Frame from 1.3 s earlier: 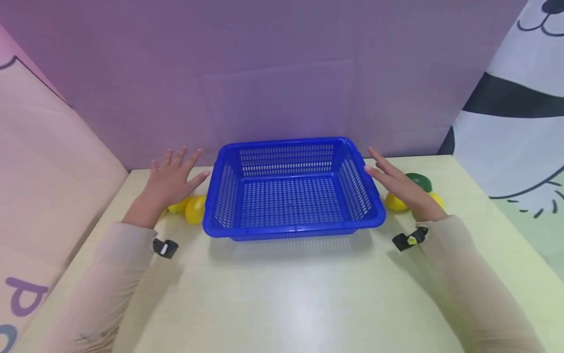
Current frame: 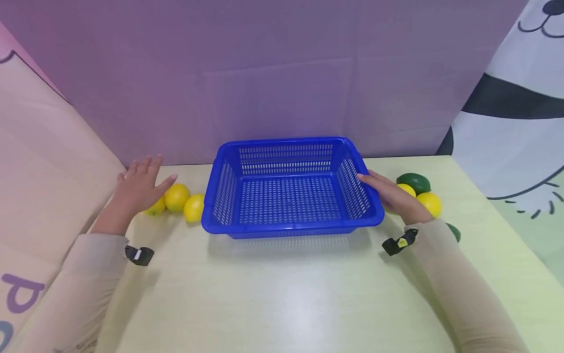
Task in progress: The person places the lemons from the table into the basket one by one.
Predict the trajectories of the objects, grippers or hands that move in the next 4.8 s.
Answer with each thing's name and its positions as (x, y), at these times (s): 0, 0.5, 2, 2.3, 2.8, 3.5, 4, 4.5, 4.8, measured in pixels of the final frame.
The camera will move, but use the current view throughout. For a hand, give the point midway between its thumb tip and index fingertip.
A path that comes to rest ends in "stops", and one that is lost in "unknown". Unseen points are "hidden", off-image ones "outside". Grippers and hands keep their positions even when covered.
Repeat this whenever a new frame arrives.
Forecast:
left hand: (170, 165) (163, 167) (162, 193) (164, 194) (164, 196) (163, 198) (161, 200) (158, 197) (154, 191)

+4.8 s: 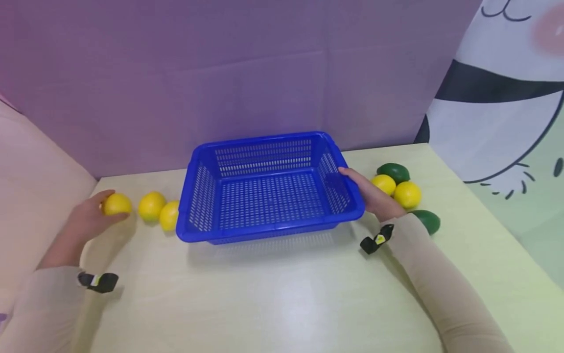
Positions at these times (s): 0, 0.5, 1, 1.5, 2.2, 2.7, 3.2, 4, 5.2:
yellow lemon: (116, 206) (122, 198) (130, 188) (141, 178) (160, 167) (171, 160) (185, 150) (210, 147) (231, 146)
left hand: (123, 201) (128, 192) (139, 183) (149, 173) (168, 161) (179, 154) (194, 145) (216, 142) (237, 142)

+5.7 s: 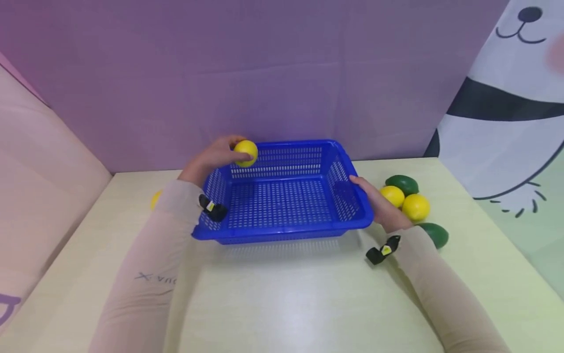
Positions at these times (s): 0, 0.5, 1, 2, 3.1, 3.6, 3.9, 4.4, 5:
yellow lemon: (245, 153) (246, 157) (251, 160) (256, 171) (256, 185) (256, 185) (254, 187) stops
left hand: (251, 149) (253, 153) (258, 157) (263, 169) (264, 184) stops

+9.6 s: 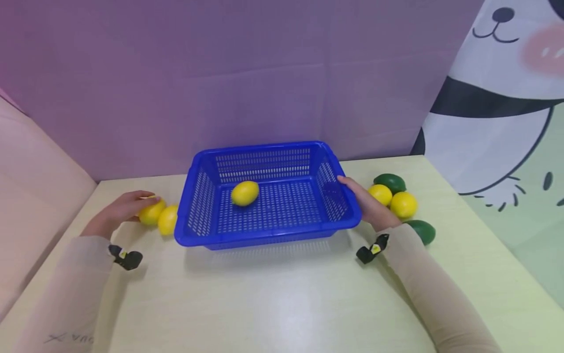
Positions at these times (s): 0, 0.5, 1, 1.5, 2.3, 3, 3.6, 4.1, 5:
yellow lemon: (152, 212) (151, 211) (152, 210) (148, 209) (145, 191) (154, 175) (168, 165) (188, 160) (214, 155)
left hand: (158, 198) (159, 198) (159, 197) (155, 195) (153, 176) (162, 162) (178, 152) (197, 146) (224, 141)

